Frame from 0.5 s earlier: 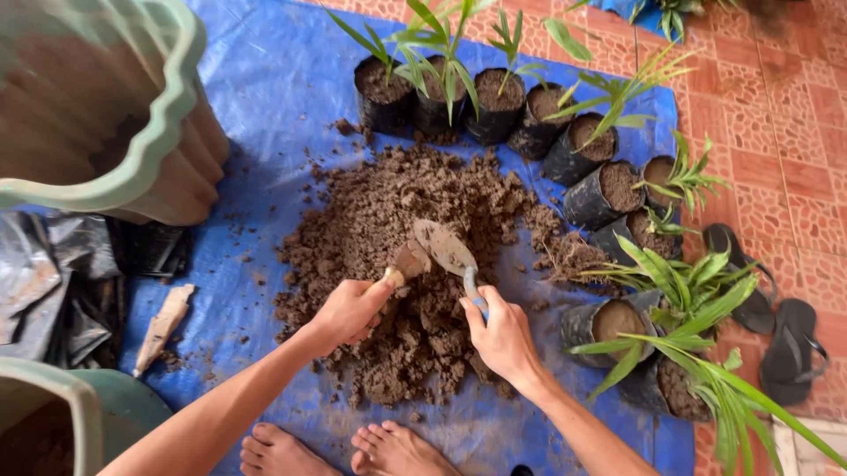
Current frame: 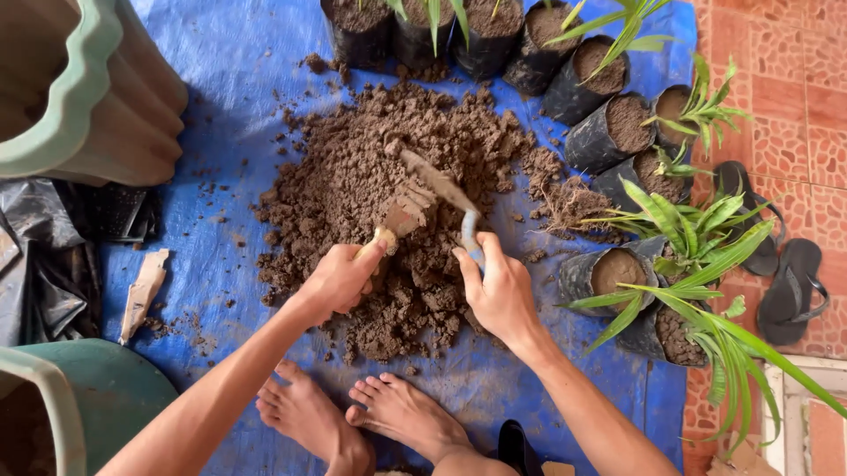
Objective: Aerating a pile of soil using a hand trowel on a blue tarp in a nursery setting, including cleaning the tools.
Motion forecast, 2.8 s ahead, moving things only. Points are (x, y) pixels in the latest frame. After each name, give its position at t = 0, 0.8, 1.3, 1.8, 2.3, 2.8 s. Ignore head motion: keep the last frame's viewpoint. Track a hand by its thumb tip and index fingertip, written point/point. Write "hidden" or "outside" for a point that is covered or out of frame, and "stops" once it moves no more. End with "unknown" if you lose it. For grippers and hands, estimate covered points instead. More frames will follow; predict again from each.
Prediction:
metal hand trowel with blue handle: (453, 196) (435, 238) (444, 222) (445, 209) (455, 203) (456, 204)
muddy paintbrush with wooden handle: (396, 226) (394, 237) (392, 242) (395, 244) (395, 247) (396, 252)
left hand: (376, 244)/(375, 277) (375, 254)/(372, 290) (371, 256)/(368, 296) (374, 262)/(374, 296) (373, 266)/(374, 303) (376, 268)/(377, 308)
right hand: (458, 253)/(468, 247) (437, 273)/(443, 279) (444, 275)/(446, 281) (450, 257)/(458, 268) (456, 250)/(462, 264) (449, 255)/(462, 257)

